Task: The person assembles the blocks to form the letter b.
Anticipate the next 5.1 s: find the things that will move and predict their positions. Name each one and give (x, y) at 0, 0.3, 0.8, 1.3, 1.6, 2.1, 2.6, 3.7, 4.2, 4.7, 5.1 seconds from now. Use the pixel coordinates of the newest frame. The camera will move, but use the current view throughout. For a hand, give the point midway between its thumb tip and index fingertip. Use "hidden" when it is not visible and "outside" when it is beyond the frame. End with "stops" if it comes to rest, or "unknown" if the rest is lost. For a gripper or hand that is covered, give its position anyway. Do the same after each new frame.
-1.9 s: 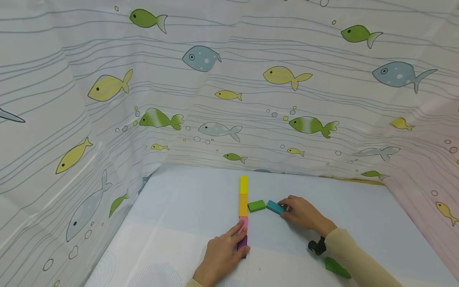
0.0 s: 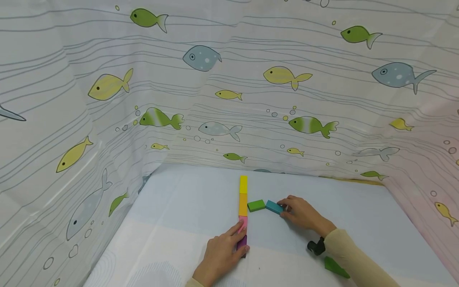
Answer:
light pink block: hidden hidden hidden hidden (329, 237) (329, 237) (328, 236) (295, 224) (289, 222) stops
right hand: (276, 211) (276, 211) (276, 210) (279, 206) (300, 212) (319, 234) (324, 237) (289, 226) (283, 224) stops

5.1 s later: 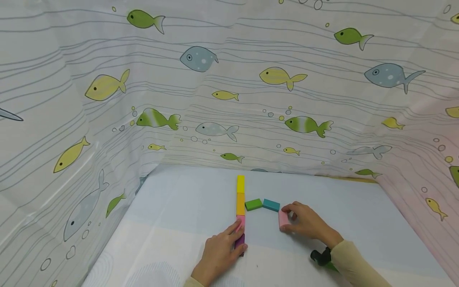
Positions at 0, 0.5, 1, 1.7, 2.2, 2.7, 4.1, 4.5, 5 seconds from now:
green block: (331, 265) (331, 265) (331, 265) (331, 265) (331, 265) (331, 265) (332, 264) (316, 256) (290, 251)
right hand: (278, 222) (279, 221) (278, 220) (279, 221) (279, 221) (285, 217) (331, 267) (315, 256) (289, 251)

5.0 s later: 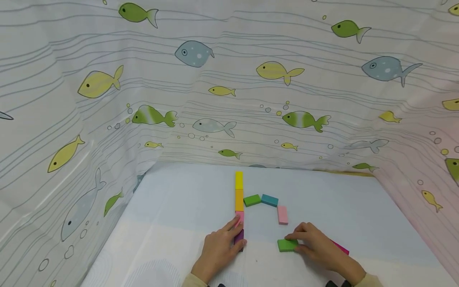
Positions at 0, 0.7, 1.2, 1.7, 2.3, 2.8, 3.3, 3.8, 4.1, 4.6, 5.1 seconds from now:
green block: (288, 246) (259, 243) (254, 243) stops
right hand: (287, 246) (257, 243) (252, 242) (251, 242) (251, 243) (251, 242) (251, 243) (254, 241) (285, 230) (316, 240) (330, 247)

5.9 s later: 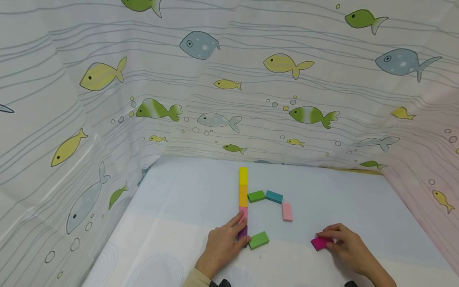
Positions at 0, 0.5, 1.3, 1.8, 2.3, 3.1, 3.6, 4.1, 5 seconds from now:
magenta block: (321, 242) (318, 242) (299, 236) (286, 231) (278, 231) stops
right hand: (319, 242) (318, 244) (297, 239) (283, 234) (276, 234) (266, 235) (258, 241) (259, 236) (286, 213)

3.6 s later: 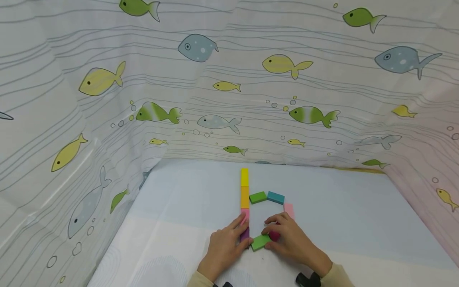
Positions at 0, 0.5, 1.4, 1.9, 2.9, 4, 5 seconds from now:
right hand: (260, 242) (261, 238) (287, 214) (285, 215) (289, 203) (278, 199) (283, 213)

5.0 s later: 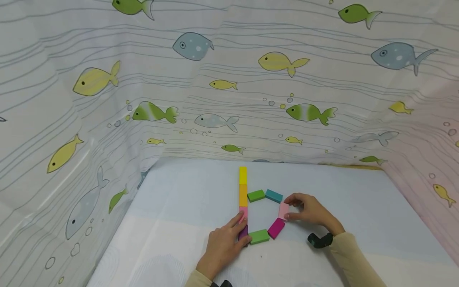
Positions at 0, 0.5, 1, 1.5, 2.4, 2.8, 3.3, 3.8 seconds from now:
left hand: (246, 230) (245, 230) (245, 230) (245, 230) (241, 221) stops
right hand: (281, 211) (281, 211) (282, 211) (284, 208) (294, 203) stops

